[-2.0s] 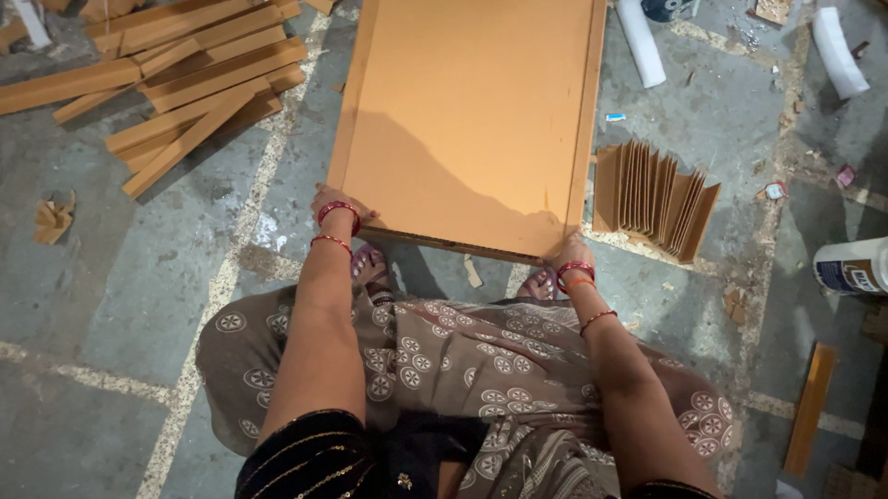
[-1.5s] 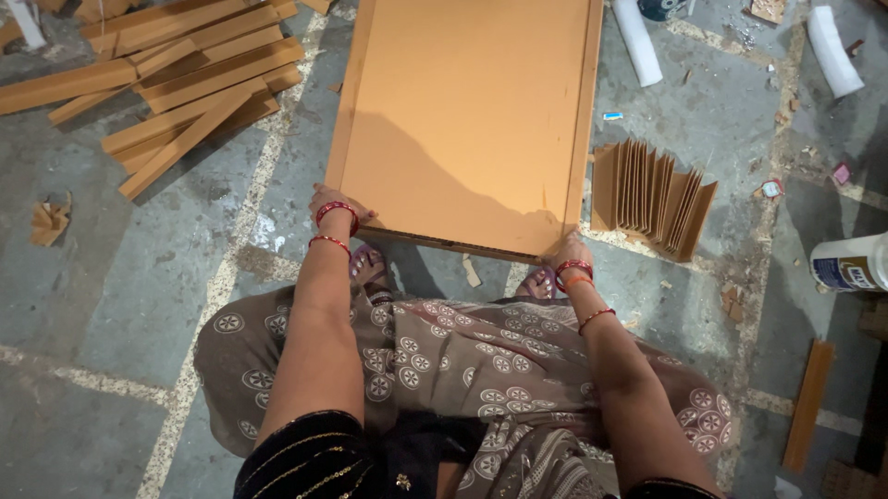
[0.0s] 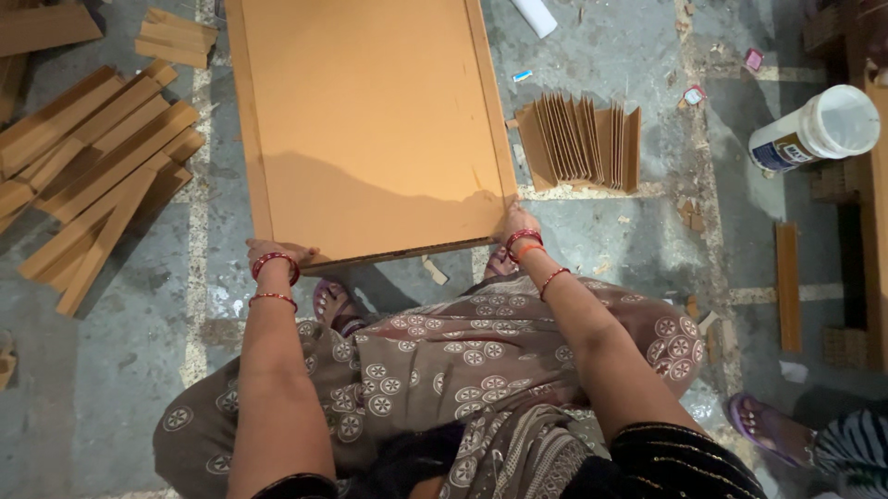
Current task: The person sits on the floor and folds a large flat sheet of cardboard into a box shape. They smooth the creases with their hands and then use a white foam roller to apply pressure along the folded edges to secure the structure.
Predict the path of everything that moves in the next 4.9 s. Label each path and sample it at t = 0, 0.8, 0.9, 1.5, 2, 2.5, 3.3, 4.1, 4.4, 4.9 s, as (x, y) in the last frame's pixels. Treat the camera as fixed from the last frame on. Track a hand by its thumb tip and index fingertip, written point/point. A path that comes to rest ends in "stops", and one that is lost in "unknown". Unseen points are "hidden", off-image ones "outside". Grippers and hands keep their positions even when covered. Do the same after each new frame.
large cardboard sheet with folded edges: (372, 122) (373, 125) (374, 126) (374, 127) (373, 126) (373, 125) (375, 127) (372, 102) (366, 96) (368, 109)
left hand: (315, 251)/(248, 246) (316, 251)/(246, 245) (316, 251)/(246, 245) (316, 251)/(245, 245) (315, 250)/(240, 243) (315, 251)/(245, 230) (291, 237)/(259, 244) (241, 213)/(240, 234) (236, 206)/(237, 218) (234, 216)/(252, 256)
right hand: (496, 237)/(519, 202) (494, 240)/(518, 208) (494, 239)/(519, 205) (494, 239)/(523, 201) (490, 220)/(521, 185) (495, 214)/(520, 198) (500, 201)/(515, 207) (510, 179)/(520, 197) (508, 176)/(513, 188) (509, 178)/(510, 181)

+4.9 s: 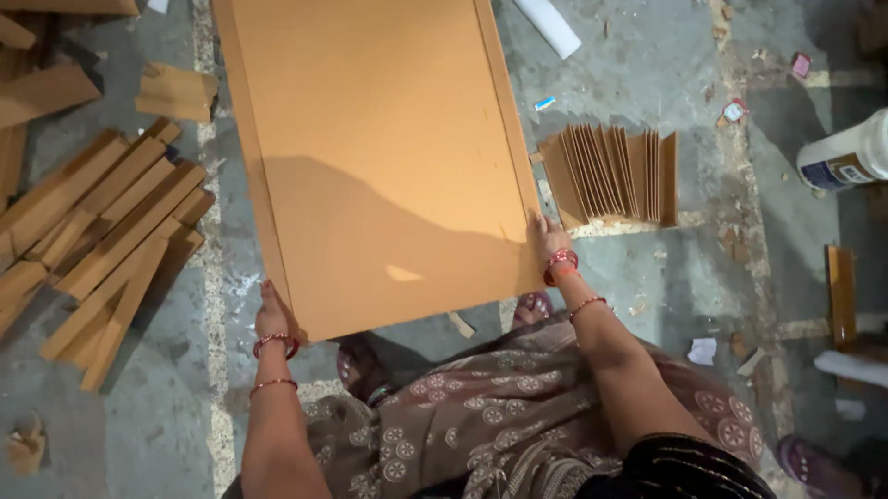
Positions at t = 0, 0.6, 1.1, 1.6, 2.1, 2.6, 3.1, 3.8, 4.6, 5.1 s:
large cardboard sheet with folded edges: (386, 155) (376, 152) (380, 151) (366, 162) (361, 140) (356, 109) (353, 109) (343, 128) (355, 104) (352, 143)
left hand: (262, 279)/(283, 311) (244, 279)/(270, 284) (263, 262)/(244, 254) (320, 276)/(282, 258) (393, 259)/(368, 232) (410, 248)/(385, 220) (411, 248)/(389, 223) (401, 255)/(387, 229) (407, 266)/(393, 239) (397, 258)/(386, 232)
right hand: (538, 212)/(538, 212) (523, 208)/(536, 186) (531, 209)/(539, 194) (495, 237)/(515, 208) (478, 234)/(513, 214) (447, 113)/(478, 95) (461, 125)/(488, 105) (479, 240)/(508, 222) (441, 119)/(466, 88) (471, 246)/(494, 218)

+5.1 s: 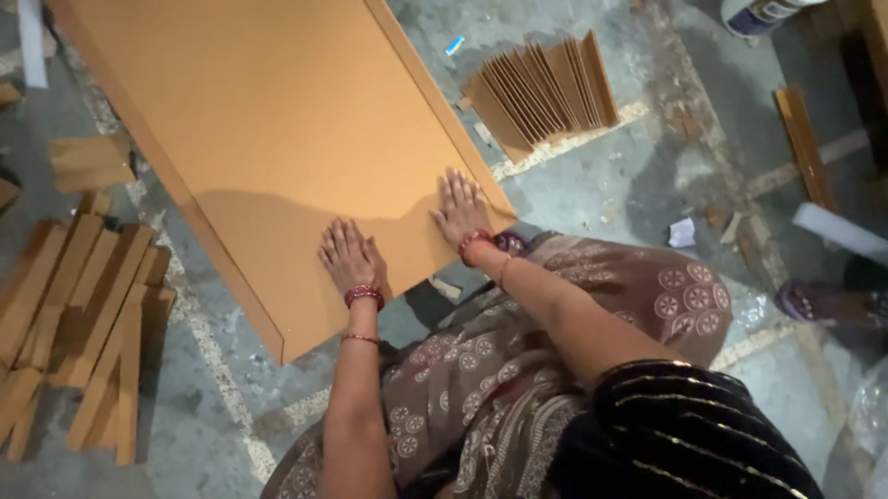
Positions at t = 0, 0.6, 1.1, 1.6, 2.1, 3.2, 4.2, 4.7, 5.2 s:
large cardboard sheet with folded edges: (284, 146) (278, 130) (277, 116) (265, 101) (264, 116) (313, 148) (322, 121) (323, 121) (320, 106)
left hand: (366, 244)/(347, 223) (370, 244)/(351, 223) (382, 244)/(357, 226) (378, 242)/(354, 226) (373, 247)/(349, 228) (389, 242)/(357, 223) (392, 232)/(363, 214) (394, 231)/(364, 212) (375, 217)/(341, 202)
right hand: (433, 212)/(447, 178) (410, 200)/(435, 167) (404, 184)/(424, 151) (389, 133)/(401, 97) (428, 206)/(450, 177) (472, 234)/(498, 195) (469, 222)/(495, 188) (469, 222)/(488, 184) (457, 177)/(471, 144)

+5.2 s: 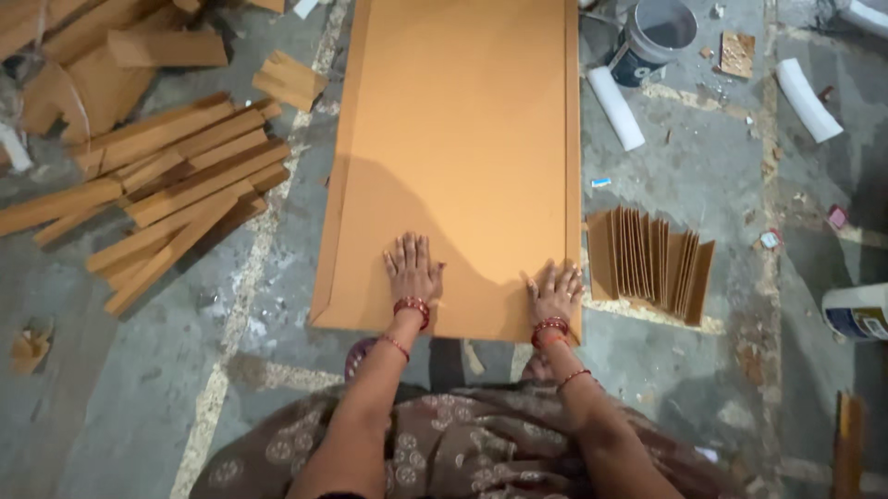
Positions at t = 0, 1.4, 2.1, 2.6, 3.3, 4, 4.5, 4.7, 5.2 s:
large cardboard sheet with folded edges: (458, 155) (456, 159) (465, 137) (461, 155) (460, 162) (460, 165) (459, 150) (453, 169) (451, 141)
left hand: (439, 265)/(421, 236) (427, 271)/(416, 246) (311, 231)/(318, 257) (317, 239)/(310, 239) (327, 221)/(325, 246) (324, 282)/(319, 289) (300, 272)/(295, 269) (296, 311)/(291, 306) (302, 269)/(304, 275)
right hand: (528, 277)/(555, 258) (496, 303)/(501, 281) (562, 256)/(561, 270) (573, 252)/(573, 251) (565, 242)/(572, 232) (576, 307)/(573, 318) (584, 293)/(579, 298) (585, 315)/(582, 315) (572, 276)/(570, 277)

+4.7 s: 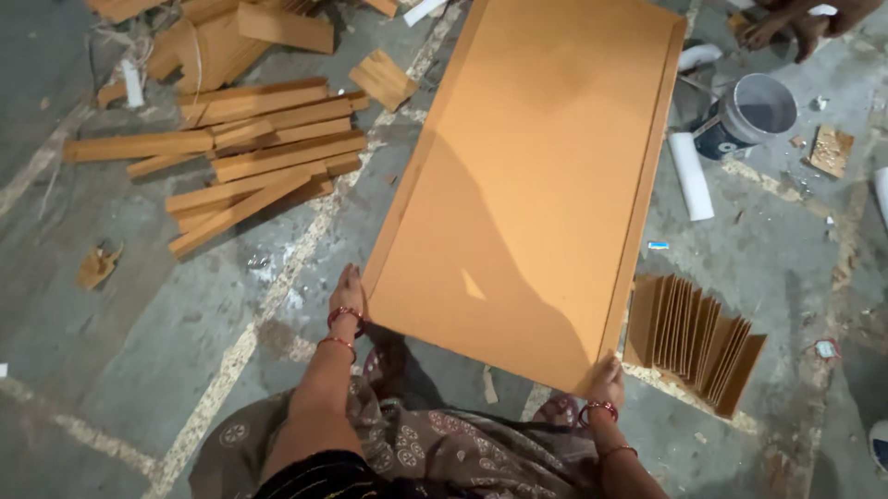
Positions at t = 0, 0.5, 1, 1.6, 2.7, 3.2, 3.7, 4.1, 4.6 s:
large cardboard sheet with folded edges: (527, 177) (531, 154) (529, 179) (531, 175) (529, 174) (528, 190) (528, 190) (537, 174) (538, 194)
left hand: (354, 266)/(348, 262) (368, 232)/(367, 240) (386, 250)/(375, 250) (394, 214)/(385, 232) (395, 195)/(385, 212) (420, 167)/(406, 189) (427, 160)/(414, 174) (435, 128)/(414, 151) (444, 124)/(418, 151)
right hand: (617, 346)/(614, 349) (612, 309)/(609, 312) (605, 322)/(601, 328) (614, 282)/(623, 289) (619, 274)/(620, 295) (632, 229)/(627, 237) (631, 222)/(625, 228) (645, 199)/(641, 216) (649, 194)/(648, 227)

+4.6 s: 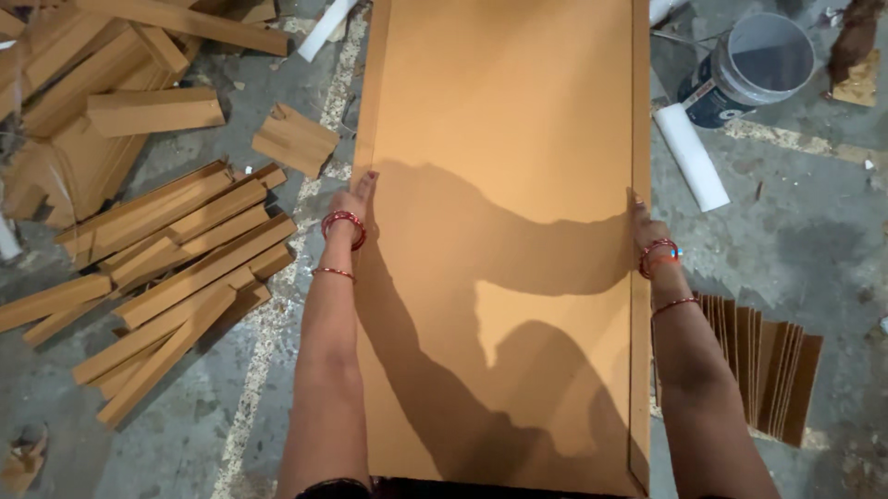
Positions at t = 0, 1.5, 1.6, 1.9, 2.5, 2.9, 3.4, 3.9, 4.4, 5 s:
large cardboard sheet with folded edges: (506, 225) (499, 221) (501, 215) (506, 217) (487, 255) (492, 285) (517, 258) (523, 224) (521, 247) (525, 263)
left hand: (373, 174)/(354, 207) (366, 244)/(350, 236) (369, 224)/(340, 217) (379, 198)/(343, 173) (384, 361)/(356, 324) (402, 403)/(379, 361) (422, 303)/(394, 267) (464, 143)/(429, 110) (443, 131)/(415, 98) (418, 256)/(383, 230)
right hand: (637, 194)/(644, 225) (630, 260)/(662, 245) (631, 241)/(666, 227) (623, 219)/(635, 200) (596, 376)/(620, 344) (575, 429)/(602, 398) (610, 333)/(641, 308) (638, 163)/(671, 142) (648, 142)/(678, 121) (647, 257)/(680, 237)

